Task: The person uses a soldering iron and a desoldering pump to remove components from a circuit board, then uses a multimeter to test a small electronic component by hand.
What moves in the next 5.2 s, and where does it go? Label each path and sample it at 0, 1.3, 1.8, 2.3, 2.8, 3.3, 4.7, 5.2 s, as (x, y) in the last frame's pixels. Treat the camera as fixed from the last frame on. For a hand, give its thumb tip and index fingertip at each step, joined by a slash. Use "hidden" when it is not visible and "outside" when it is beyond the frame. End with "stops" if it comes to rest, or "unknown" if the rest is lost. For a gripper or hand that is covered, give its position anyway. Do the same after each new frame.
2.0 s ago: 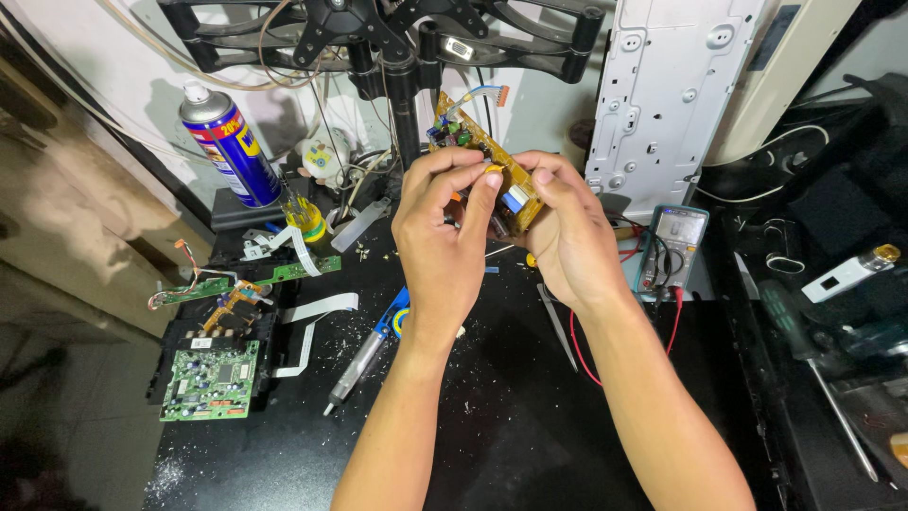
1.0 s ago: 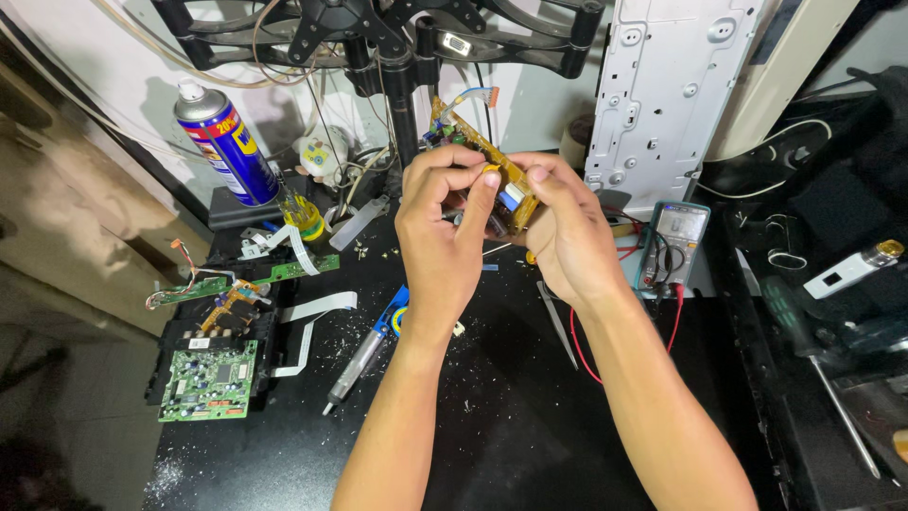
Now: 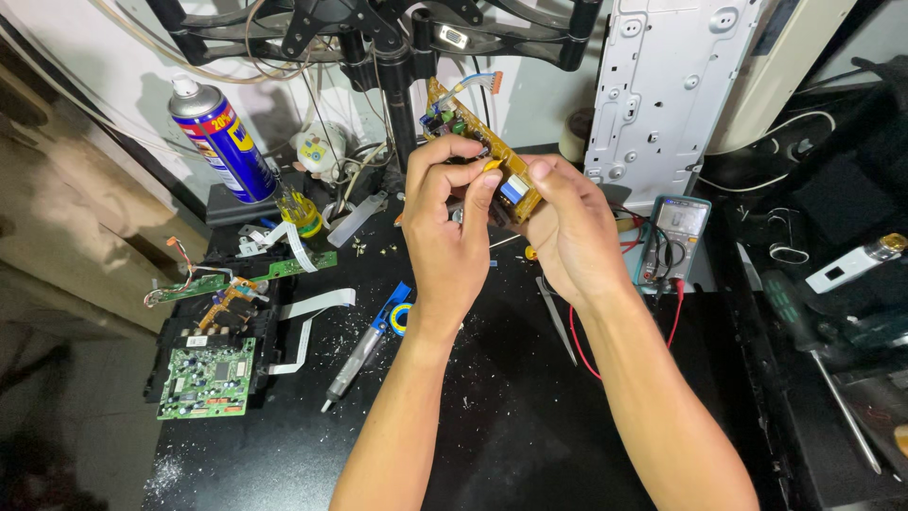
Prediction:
green and tan circuit board: (485, 146) (483, 144) (483, 145) (486, 139) (509, 119) (513, 115) (499, 123) (512, 116)
left hand: (493, 172)/(484, 171) (501, 178)/(488, 181) (502, 177)/(491, 181) (497, 177)/(488, 177) (497, 178)/(494, 153) (497, 180)/(489, 151) (500, 184)/(494, 165) (493, 182)/(496, 156)
right hand: (544, 166)/(507, 162) (538, 171)/(514, 172) (541, 170)/(526, 181) (529, 180)/(513, 159) (506, 199)/(528, 151) (499, 198)/(531, 161) (510, 199)/(514, 168) (499, 198)/(544, 147)

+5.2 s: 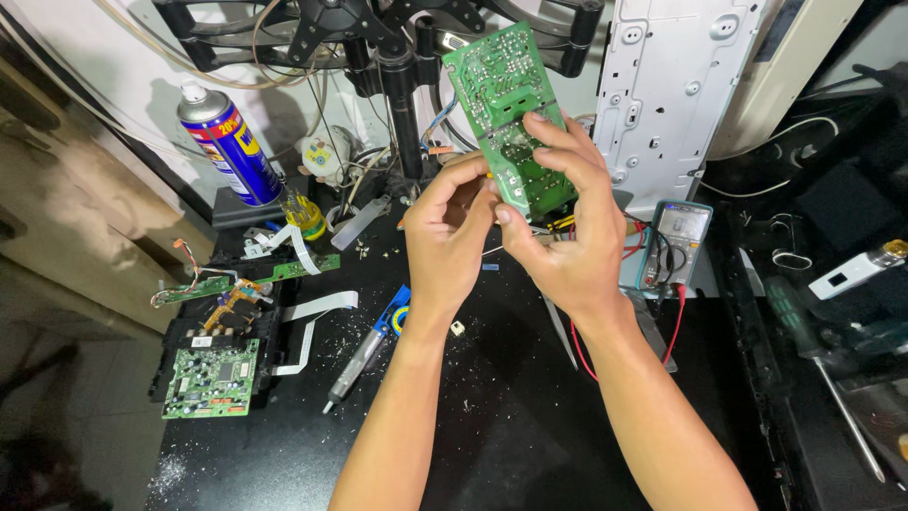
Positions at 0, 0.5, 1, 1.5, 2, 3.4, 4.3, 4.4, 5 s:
green and tan circuit board: (514, 121) (503, 124) (484, 138) (477, 138) (488, 137) (519, 124) (501, 128) (497, 130) (486, 144)
left hand: (494, 186)/(498, 160) (499, 186)/(494, 166) (499, 188)/(494, 168) (490, 189)/(485, 170) (487, 185)/(483, 164) (490, 187)/(485, 162) (478, 186)/(479, 173) (479, 187)/(482, 173) (478, 191)/(465, 169)
right hand: (501, 202)/(545, 152) (507, 202)/(530, 166) (526, 196)/(516, 169) (521, 195)/(511, 170) (501, 203)/(509, 168) (493, 208)/(526, 148) (491, 215)/(512, 152) (490, 216)/(509, 154) (491, 217)/(492, 166)

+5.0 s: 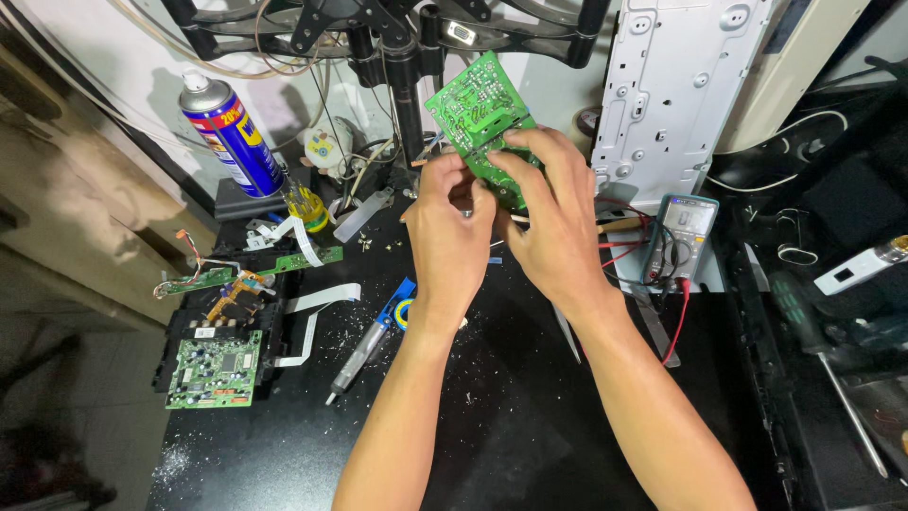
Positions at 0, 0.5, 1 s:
right hand: (495, 209)/(497, 157) (498, 202)/(534, 124) (497, 210)/(532, 134)

